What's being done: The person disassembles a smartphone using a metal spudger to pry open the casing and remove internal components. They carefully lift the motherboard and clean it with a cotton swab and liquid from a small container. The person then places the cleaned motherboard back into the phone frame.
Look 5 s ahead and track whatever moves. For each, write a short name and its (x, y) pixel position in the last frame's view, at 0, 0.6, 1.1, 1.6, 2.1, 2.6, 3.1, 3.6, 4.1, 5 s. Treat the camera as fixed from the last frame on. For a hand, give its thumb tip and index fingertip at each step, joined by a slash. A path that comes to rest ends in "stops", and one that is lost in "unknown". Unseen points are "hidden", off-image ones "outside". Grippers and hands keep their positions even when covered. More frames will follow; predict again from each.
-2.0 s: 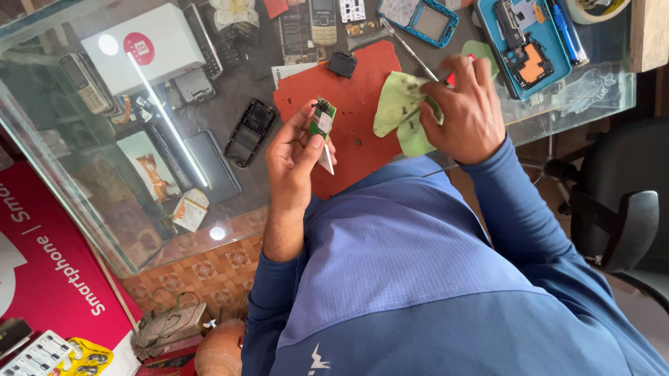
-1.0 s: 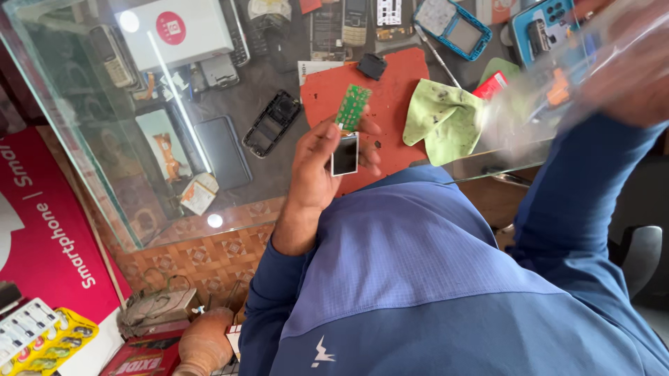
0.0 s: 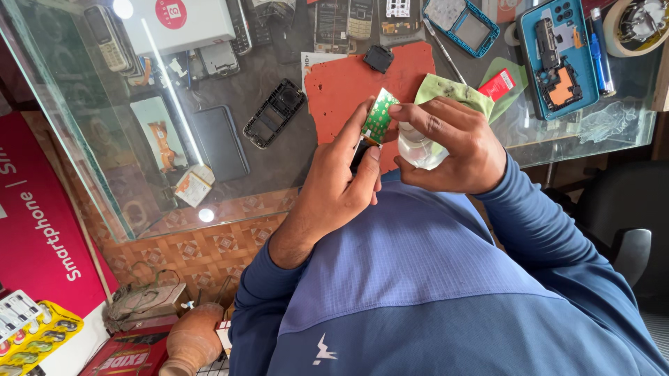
clear plastic spray bottle: (421, 143) (423, 139) (421, 144) (423, 137) (425, 146) (423, 133) (418, 131) (422, 134) (419, 142) (467, 116)
left hand: (378, 149)/(371, 96) (377, 149)/(374, 94) (376, 146)/(371, 93) (362, 130)/(374, 93) (371, 134)/(335, 86) (372, 139)/(345, 95) (371, 139)/(345, 93) (370, 138)/(341, 93) (371, 136)/(341, 89) (368, 143)/(335, 88)
right hand: (406, 155)/(397, 105) (406, 145)/(402, 99) (404, 152)/(399, 108) (404, 142)/(402, 93) (409, 155)/(405, 103) (407, 139)/(400, 88) (402, 137)/(394, 90) (405, 139)/(401, 90) (404, 141)/(398, 100) (433, 114)/(471, 52)

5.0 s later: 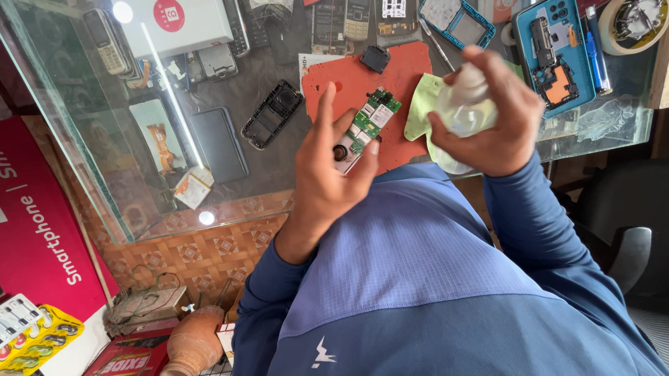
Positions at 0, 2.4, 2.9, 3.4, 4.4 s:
green phone circuit board with screen: (365, 128) (339, 126) (339, 123) (339, 124) (327, 128)
left hand: (365, 143)/(332, 89) (349, 142)/(329, 107) (346, 138)/(330, 110) (343, 138)/(329, 110) (336, 141)/(316, 120)

